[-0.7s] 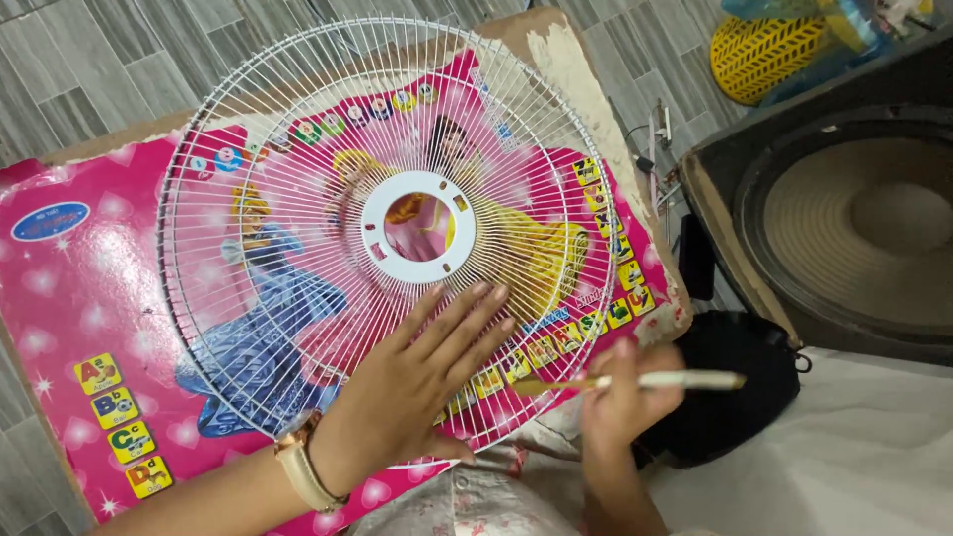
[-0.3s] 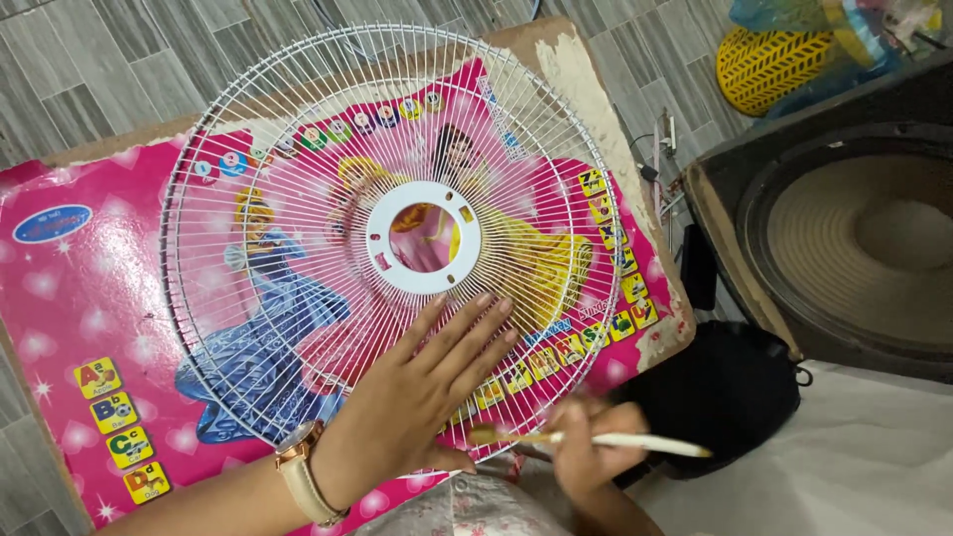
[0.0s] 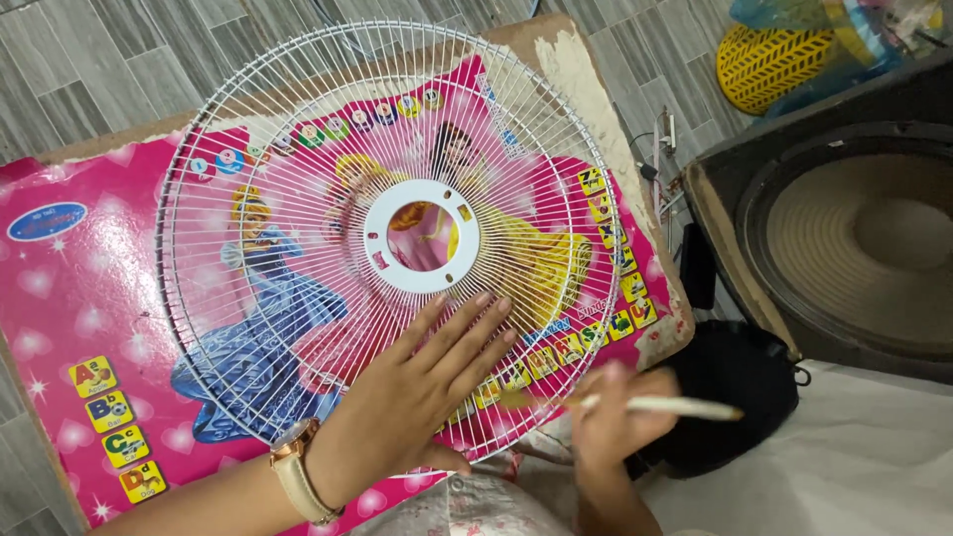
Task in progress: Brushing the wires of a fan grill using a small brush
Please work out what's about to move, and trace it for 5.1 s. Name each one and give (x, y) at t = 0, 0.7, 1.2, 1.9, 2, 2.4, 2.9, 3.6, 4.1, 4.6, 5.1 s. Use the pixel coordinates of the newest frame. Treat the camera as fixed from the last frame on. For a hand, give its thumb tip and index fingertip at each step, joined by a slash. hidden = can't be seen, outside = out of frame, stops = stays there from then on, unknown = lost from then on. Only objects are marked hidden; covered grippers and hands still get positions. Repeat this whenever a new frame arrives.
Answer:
small white-handled brush: (622, 404) (595, 425) (596, 415) (590, 399) (624, 372) (637, 363) (671, 335) (631, 367) (650, 370) (647, 392) (608, 421)
left hand: (473, 479)/(514, 329) (451, 434)/(470, 374) (445, 434)/(464, 372) (446, 437)/(468, 367) (444, 437)/(476, 366) (443, 441)/(481, 369) (445, 445)/(496, 353) (446, 447)/(496, 357) (447, 448)/(495, 356) (482, 444)/(490, 355) (484, 431)/(487, 355)
right hand: (598, 380)/(616, 398) (571, 393)/(588, 408) (572, 382)/(596, 404) (565, 370)/(583, 392) (606, 338)/(616, 364) (617, 329)/(630, 347) (666, 304)/(677, 330) (607, 345)/(626, 358) (638, 342)/(654, 358) (631, 369)/(654, 384) (577, 406)/(606, 419)

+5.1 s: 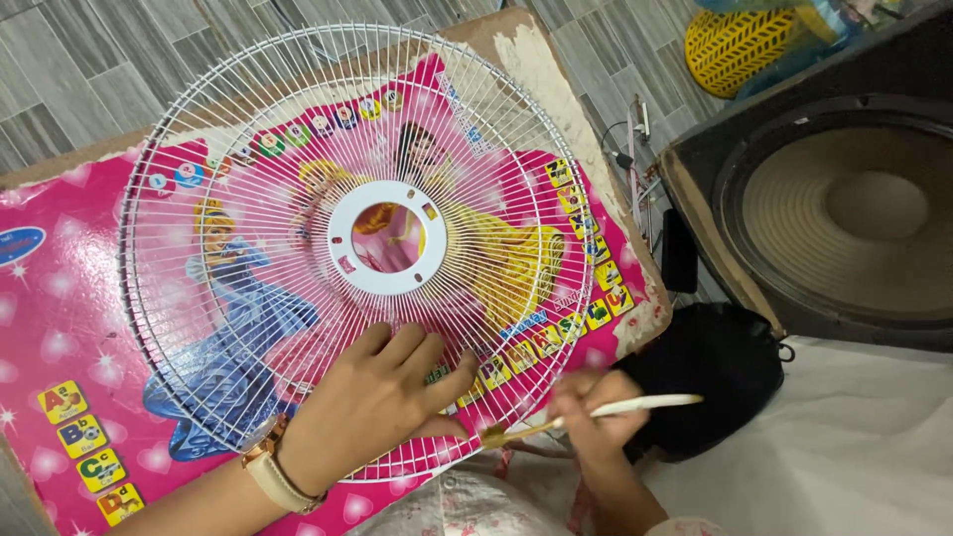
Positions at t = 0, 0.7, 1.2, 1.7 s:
white wire fan grill: (372, 244) (352, 233) stops
small white-handled brush: (591, 412) (595, 381) (598, 374) (611, 337)
left hand: (464, 430)/(462, 354) (418, 392)/(447, 315) (408, 443)/(458, 313) (413, 450)/(460, 311)
right hand: (561, 400)/(589, 410) (578, 366)/(600, 371) (577, 357)/(597, 363) (596, 312)/(614, 335)

